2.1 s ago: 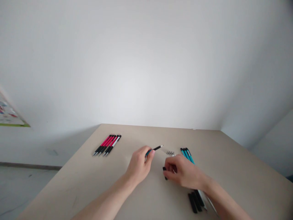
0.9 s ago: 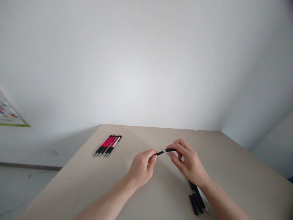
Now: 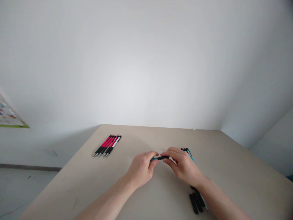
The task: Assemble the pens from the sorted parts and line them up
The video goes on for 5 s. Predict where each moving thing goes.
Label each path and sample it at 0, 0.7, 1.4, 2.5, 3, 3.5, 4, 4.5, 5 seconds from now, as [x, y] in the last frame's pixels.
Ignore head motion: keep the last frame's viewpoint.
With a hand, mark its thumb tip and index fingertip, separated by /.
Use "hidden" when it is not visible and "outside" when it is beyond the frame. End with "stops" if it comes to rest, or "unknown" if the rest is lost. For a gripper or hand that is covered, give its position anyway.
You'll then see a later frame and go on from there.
black rubber grip sleeve: [165, 157] [162, 161] [160, 161] [161, 158] [157, 153] [158, 155] [158, 154] [159, 157] [161, 159]
silver pen tip cone: hidden hidden hidden hidden [174, 154] [174, 154] [165, 152] [164, 155] [166, 157]
left hand: [156, 161]/[159, 158] [154, 162]/[154, 171] [152, 162]/[151, 169] [156, 161]/[159, 160] [154, 154]/[153, 163] [153, 155]/[152, 165] [154, 156]/[152, 165] [155, 158]/[153, 167] [157, 160]/[157, 167]
right hand: [165, 158]/[160, 158] [164, 160]/[161, 164] [164, 163]/[162, 165] [165, 154]/[168, 170] [177, 150]/[175, 153] [176, 151]/[175, 155] [166, 150]/[164, 151] [164, 154]/[165, 159] [165, 154]/[174, 164]

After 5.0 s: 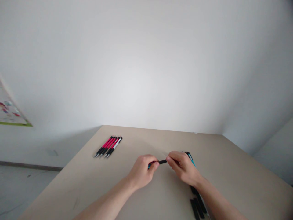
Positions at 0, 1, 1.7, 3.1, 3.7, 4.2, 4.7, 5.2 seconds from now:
teal click pen: [152, 164] [154, 184] [155, 183] [158, 194] [154, 165] [155, 167] [133, 151] [97, 134]
black rubber grip sleeve: [163, 162] [166, 171] [167, 171] [168, 178] [155, 150] [156, 151] [131, 161] [91, 139]
silver pen tip cone: [168, 161] hidden hidden hidden [155, 143] [157, 144] [130, 166] [87, 143]
left hand: [159, 162]/[158, 170] [167, 181]/[160, 181] [167, 174]/[165, 183] [171, 187]/[161, 184] [158, 155]/[153, 159] [159, 156]/[156, 160] [137, 141]/[136, 144] [97, 135]/[100, 133]
right hand: [166, 157]/[175, 168] [167, 162]/[179, 174] [167, 162]/[179, 173] [168, 166]/[181, 176] [156, 192]/[147, 186] [157, 191]/[152, 193] [156, 187]/[147, 176] [155, 182]/[149, 181]

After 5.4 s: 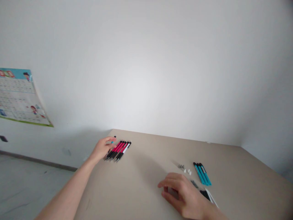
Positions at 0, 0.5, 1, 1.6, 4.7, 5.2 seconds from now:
left hand: [115, 144]/[116, 140] [110, 146]/[113, 139] [109, 147]/[114, 140] [111, 147]/[115, 147] unknown
right hand: [165, 192]/[160, 190] [166, 193]/[160, 191] [166, 193]/[160, 191] [165, 192]/[160, 191] [213, 167]/[210, 166] [215, 167]/[210, 166]

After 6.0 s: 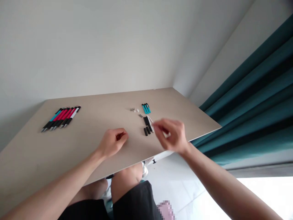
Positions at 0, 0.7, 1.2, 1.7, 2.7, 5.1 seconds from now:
smartphone: [166, 211] [160, 217] [158, 209] [155, 210] [157, 210] hidden
left hand: [128, 136]/[126, 142] [128, 136]/[127, 142] [127, 137]/[126, 141] [127, 136]/[127, 140] [126, 136]/[126, 140] [127, 131]/[128, 136]
right hand: [155, 133]/[150, 131] outside/[160, 197] [167, 216]/[160, 188] [163, 210]/[159, 187] [167, 205]/[159, 187] unknown

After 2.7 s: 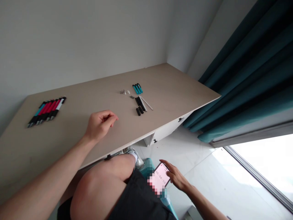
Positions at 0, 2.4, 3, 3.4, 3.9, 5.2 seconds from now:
teal pen barrel: [140, 88] [140, 88] [140, 88] [141, 87] [142, 89] [114, 95]
left hand: [115, 118]/[117, 122] [117, 114]/[118, 118] [112, 102]/[115, 106] [112, 101]/[114, 105] [111, 102]/[114, 105] [114, 98]/[116, 94]

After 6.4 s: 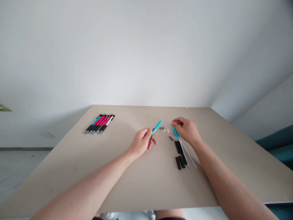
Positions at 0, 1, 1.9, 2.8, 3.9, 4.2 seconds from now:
white ink refill: [189, 154] [191, 153] [175, 125] [183, 117] [177, 124] [176, 125]
left hand: [153, 129]/[156, 135] [156, 132]/[156, 137] [158, 135]/[154, 136] [155, 133]/[155, 133] stops
right hand: [173, 123]/[172, 124] [189, 147]/[192, 148] [174, 121]/[170, 121] [180, 117]/[176, 124] [171, 124]/[172, 128] [170, 124]/[172, 127]

